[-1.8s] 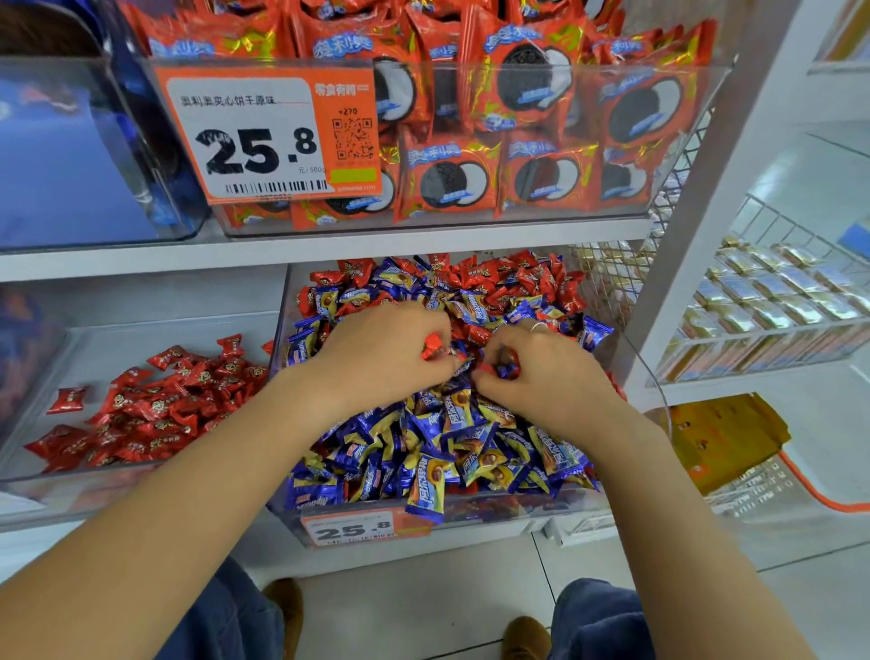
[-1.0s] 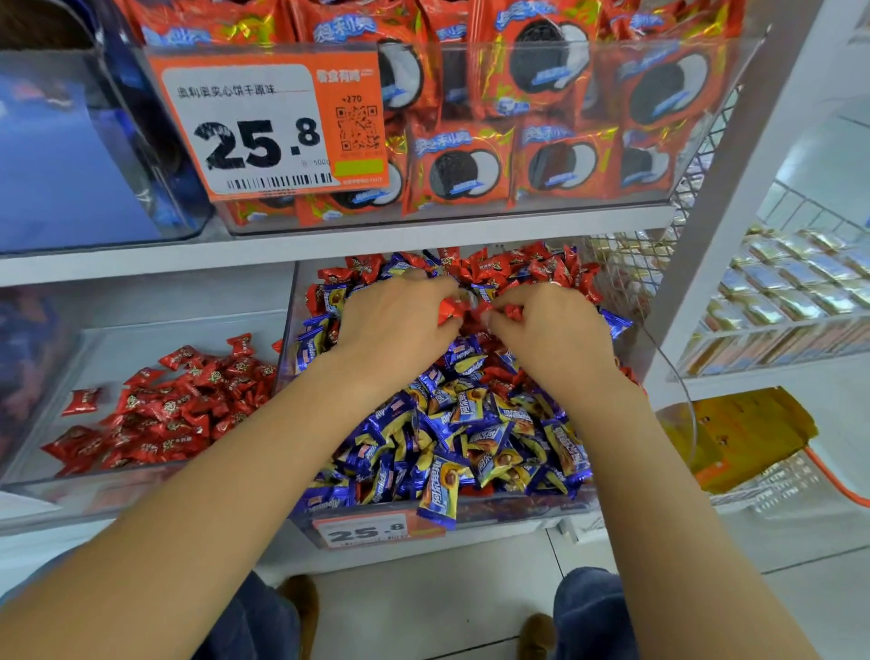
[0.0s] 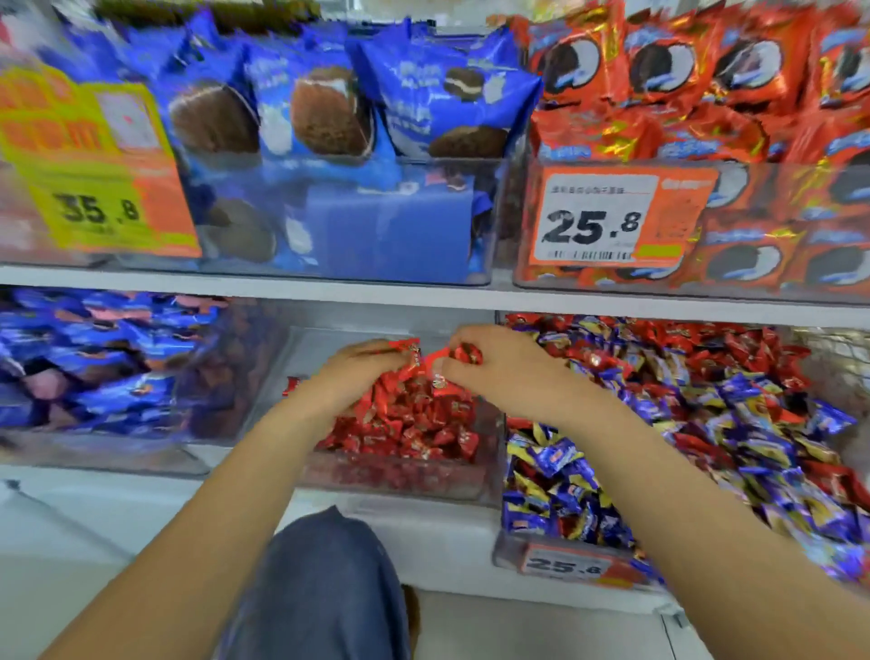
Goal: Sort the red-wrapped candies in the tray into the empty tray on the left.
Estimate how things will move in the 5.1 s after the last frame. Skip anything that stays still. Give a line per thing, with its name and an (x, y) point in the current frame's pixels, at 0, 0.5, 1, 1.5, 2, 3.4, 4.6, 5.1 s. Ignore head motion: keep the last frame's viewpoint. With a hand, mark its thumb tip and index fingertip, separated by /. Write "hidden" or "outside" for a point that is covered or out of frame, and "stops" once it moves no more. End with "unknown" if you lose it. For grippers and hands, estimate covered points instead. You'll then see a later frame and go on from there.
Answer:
handful of red-wrapped candies: (402, 354) (333, 380) hidden hidden hidden hidden hidden hidden
handful of red-wrapped candies: hidden hidden hidden hidden hidden (795, 418) hidden (763, 407)
left hand: (422, 353)/(421, 358) (346, 315)/(380, 339) (549, 417)/(547, 398) (647, 503)/(667, 435) (675, 508)/(670, 438) (782, 453)/(780, 429) (792, 436)/(770, 396) (802, 417)/(784, 409)
right hand: (432, 360)/(448, 366) (456, 318)/(438, 316) (652, 498)/(635, 443) (749, 534)/(738, 484) outside/(840, 452) (866, 471)/(854, 474) outside (841, 433)/(858, 441)

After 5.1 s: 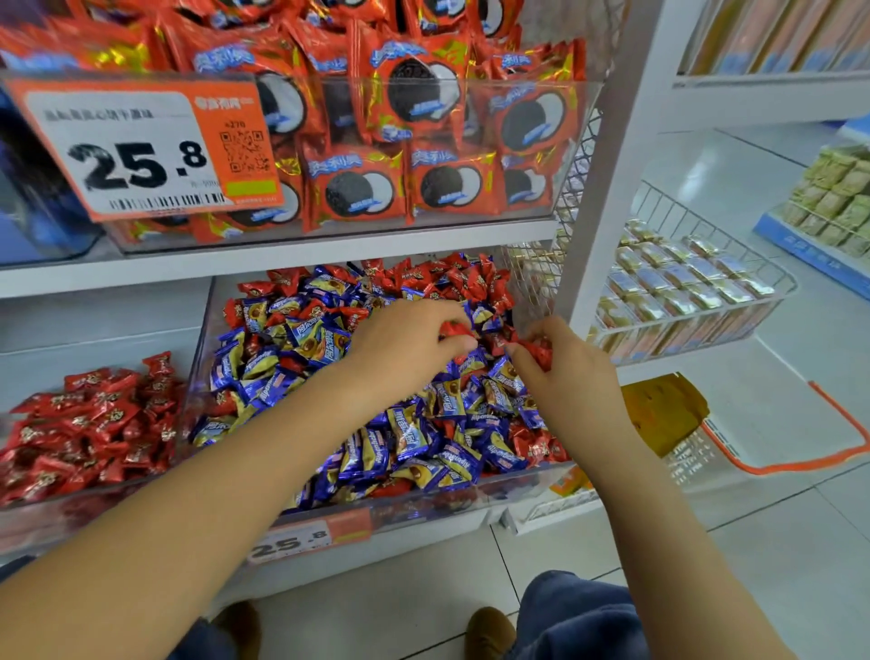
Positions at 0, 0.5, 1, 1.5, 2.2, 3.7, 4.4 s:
handful of red-wrapped candies: (455, 331) (364, 315) (398, 343) (403, 354) (410, 370) hidden hidden
handful of red-wrapped candies: (536, 351) (512, 350) (535, 356) (530, 431) (524, 371) hidden hidden
left hand: (479, 332)/(475, 328) (399, 315)/(373, 330) (416, 354)/(413, 354) (454, 412)/(468, 405) (438, 374)/(458, 360) (183, 369)/(204, 348) (461, 328)/(447, 284)
right hand: (509, 339)/(522, 343) (495, 346)/(477, 331) (505, 357)/(507, 356) (526, 425)/(490, 386) (506, 371)/(491, 345) (386, 344)/(348, 341) (539, 343)/(539, 321)

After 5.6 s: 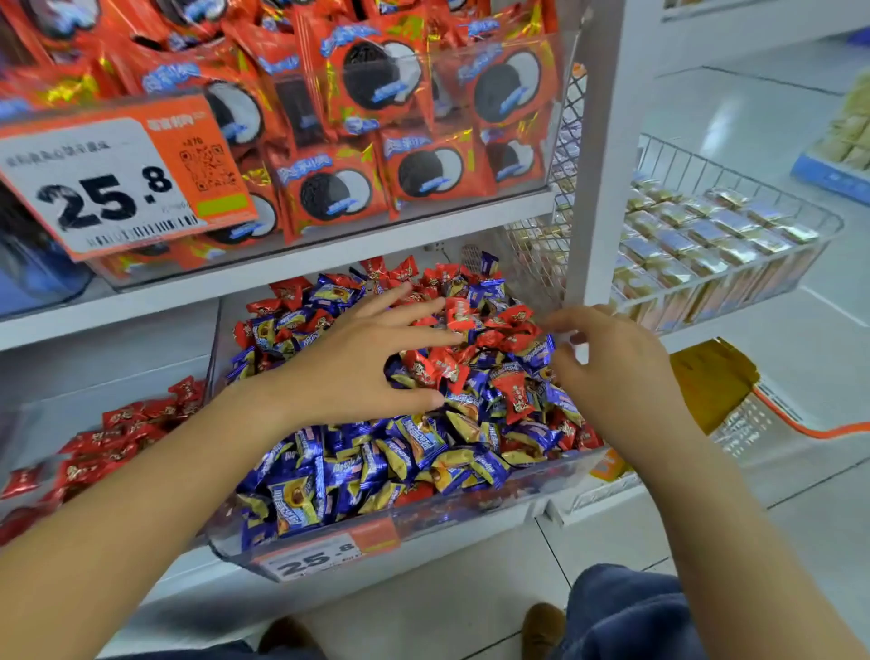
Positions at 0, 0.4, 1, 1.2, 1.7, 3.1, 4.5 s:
handful of red-wrapped candies: (435, 363) (447, 351) (458, 321) (442, 318) (424, 327) (482, 354) (205, 416)
handful of red-wrapped candies: hidden hidden hidden (509, 336) (495, 323) (569, 365) (400, 385)
left hand: (451, 403)/(473, 333) (473, 341)/(471, 309) (469, 317)/(473, 308) (454, 318)/(454, 314) (441, 330)/(431, 328) (505, 350)/(493, 337) (204, 390)/(212, 396)
right hand: (562, 339)/(538, 313) (489, 380)/(504, 347) (555, 316)/(529, 329) (519, 338)/(510, 305) (475, 337)/(505, 290) (524, 370)/(580, 387) (358, 326)/(368, 379)

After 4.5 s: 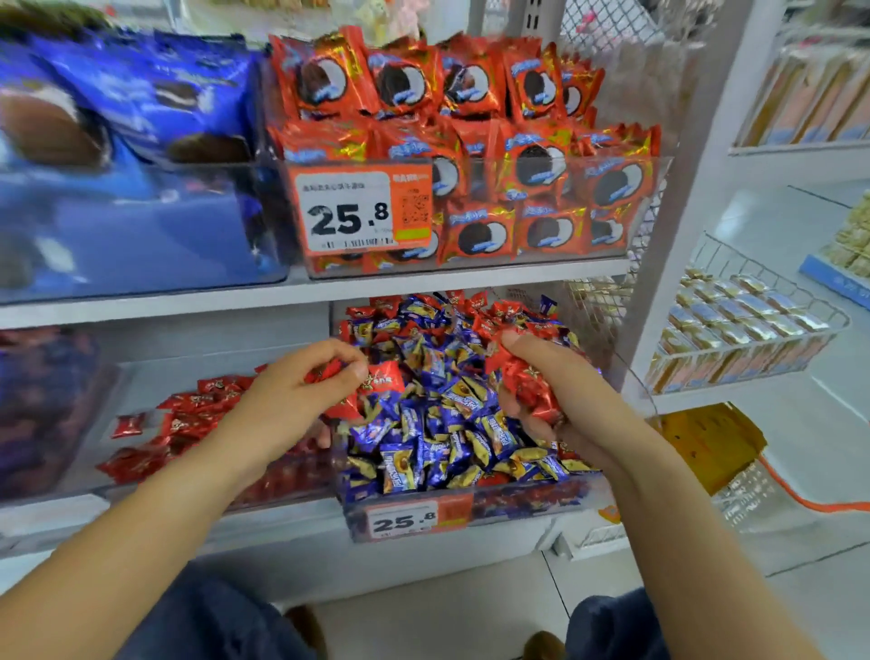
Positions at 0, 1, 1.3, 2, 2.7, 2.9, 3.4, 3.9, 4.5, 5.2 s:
handful of red-wrapped candies: hidden hidden hidden hidden hidden hidden (524, 359) (524, 359) (522, 336) (543, 346)
handful of red-wrapped candies: hidden hidden hidden hidden hidden hidden (560, 402) (560, 402) (565, 373) (576, 397)
left hand: (365, 365)/(371, 370) (167, 356)/(182, 364) (298, 395)/(309, 378) (555, 338)/(531, 299) (559, 361)/(559, 338) (562, 400)/(573, 363) (524, 351)/(528, 341) (479, 333)/(510, 326) (519, 344)/(508, 337) (541, 347)/(531, 350)
right hand: (498, 334)/(497, 374) (216, 362)/(233, 364) (358, 414)/(345, 406) (614, 384)/(615, 369) (603, 382)/(599, 370) (605, 388)/(596, 366) (560, 412)/(576, 379) (603, 384)/(584, 389) (555, 367)/(559, 361) (558, 396)/(576, 405)

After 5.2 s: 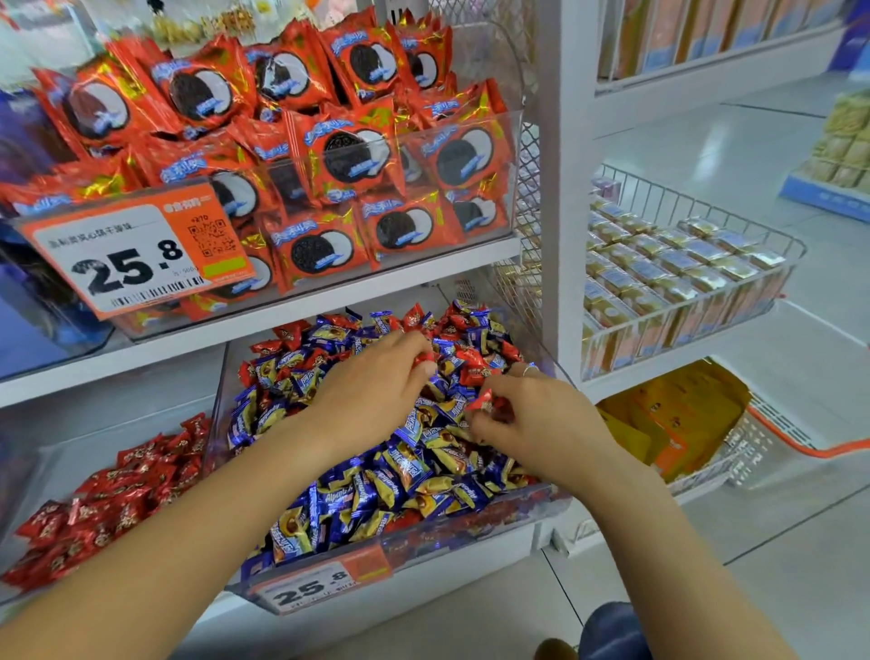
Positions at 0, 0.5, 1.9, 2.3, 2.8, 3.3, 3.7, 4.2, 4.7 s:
handful of red-wrapped candies: (426, 358) (426, 344) (32, 502) hidden hidden hidden hidden hidden hidden
handful of red-wrapped candies: (487, 404) (475, 378) (164, 462) hidden hidden hidden hidden hidden hidden
left hand: (437, 355)/(434, 359) (430, 349)/(438, 327) (81, 468)/(102, 456) outside/(28, 452) (225, 457)/(243, 431) (416, 361)/(405, 321) (483, 374)/(447, 321) (429, 407)/(440, 370) (446, 395)/(439, 368)
right hand: (465, 408)/(487, 415) (482, 382)/(467, 317) (113, 463)/(123, 446) (34, 473)/(68, 440) (425, 402)/(411, 402) (473, 366)/(466, 357) (447, 398)/(468, 370) (502, 400)/(497, 368) (452, 405)/(431, 372)

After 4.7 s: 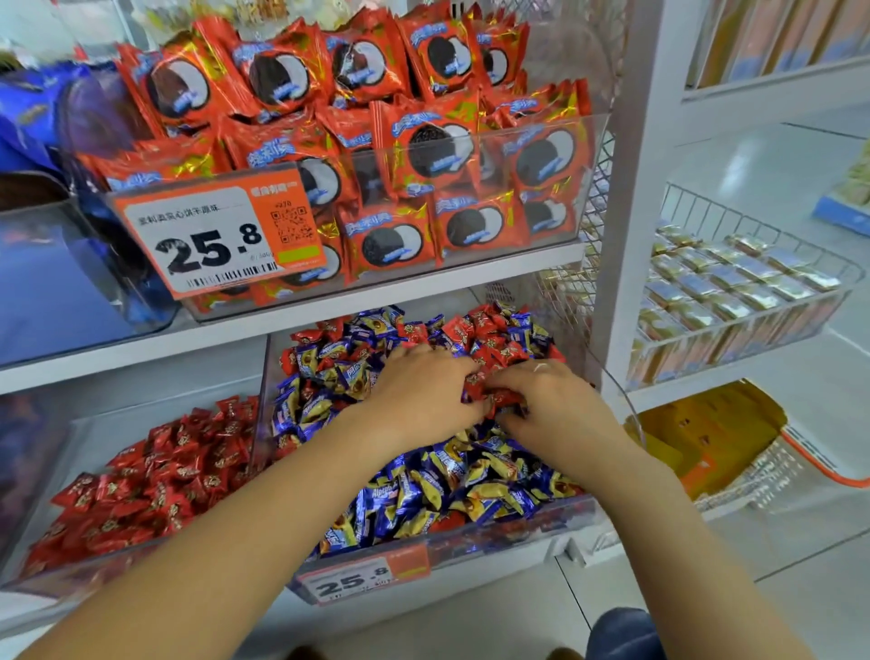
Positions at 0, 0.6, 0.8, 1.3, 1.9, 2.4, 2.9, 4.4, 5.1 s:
handful of red-wrapped candies: (474, 385) (474, 362) (474, 354) (474, 362) (446, 346) (491, 340) (457, 323) (359, 383) (84, 460)
handful of red-wrapped candies: hidden hidden (553, 355) (508, 373) (525, 345) (525, 350) (506, 371) (484, 372) (147, 436)
left hand: (493, 397)/(483, 369) (509, 389)/(487, 346) (481, 354)/(485, 343) (496, 379)/(470, 356) (465, 347)/(463, 342) (495, 337)/(488, 325) (473, 330)/(462, 324) (402, 391)/(387, 378) (127, 471)/(101, 433)
right hand: (498, 408)/(478, 373) (551, 346)/(525, 345) (541, 354)/(523, 331) (495, 375)/(503, 357) (528, 343)/(509, 325) (506, 355)/(518, 345) (488, 367)/(479, 344) (450, 360)/(444, 359) (125, 454)/(131, 430)

